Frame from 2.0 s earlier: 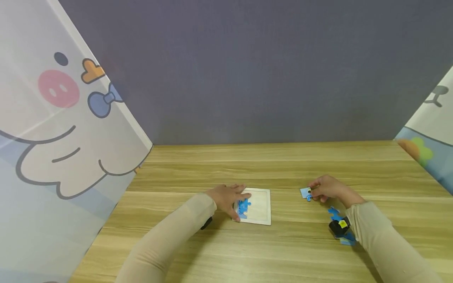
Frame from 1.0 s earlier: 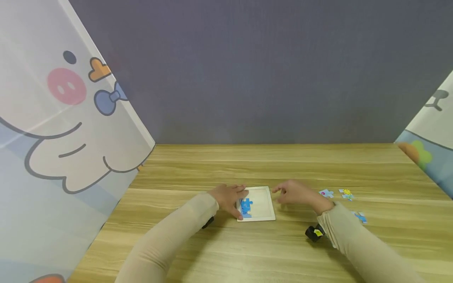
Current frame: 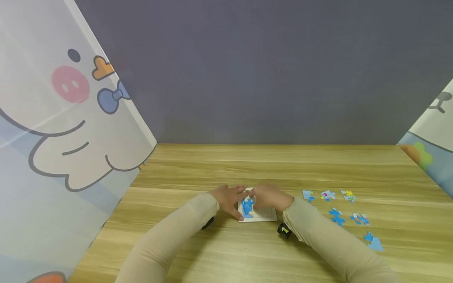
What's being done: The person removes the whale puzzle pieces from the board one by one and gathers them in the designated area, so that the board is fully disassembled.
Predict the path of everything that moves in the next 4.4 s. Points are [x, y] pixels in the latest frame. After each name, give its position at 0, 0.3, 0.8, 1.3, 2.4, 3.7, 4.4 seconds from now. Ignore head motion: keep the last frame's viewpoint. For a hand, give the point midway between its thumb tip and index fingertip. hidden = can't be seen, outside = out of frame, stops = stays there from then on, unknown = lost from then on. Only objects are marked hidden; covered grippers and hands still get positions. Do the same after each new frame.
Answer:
blue puzzle piece with white stripes: [248, 203] [248, 202] [248, 202] [249, 202] [258, 201] [310, 200] [316, 208]
right hand: [252, 210] [251, 210] [251, 208] [256, 206] [263, 204] [316, 202] [323, 209]

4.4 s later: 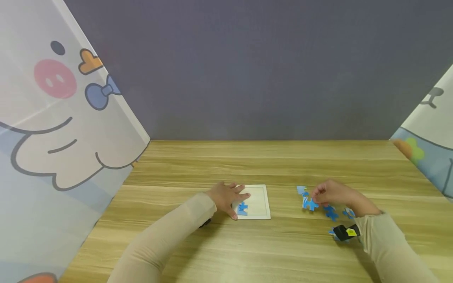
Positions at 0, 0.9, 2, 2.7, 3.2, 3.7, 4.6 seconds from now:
right hand: [317, 206] [319, 209] [313, 205] [281, 201] [268, 204] [258, 211] [248, 219]

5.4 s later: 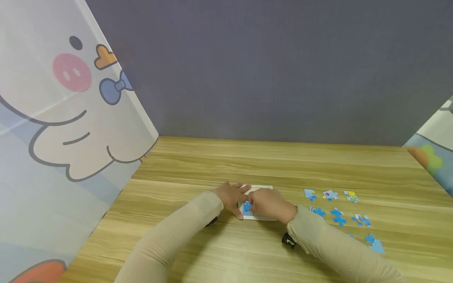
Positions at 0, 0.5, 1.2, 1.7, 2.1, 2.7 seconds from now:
two-tone blue corner puzzle piece: [248, 209] [247, 209] [262, 207] [282, 211] [304, 213] [323, 229]
right hand: [251, 214] [253, 212] [267, 209] [285, 210] [308, 211] [326, 227]

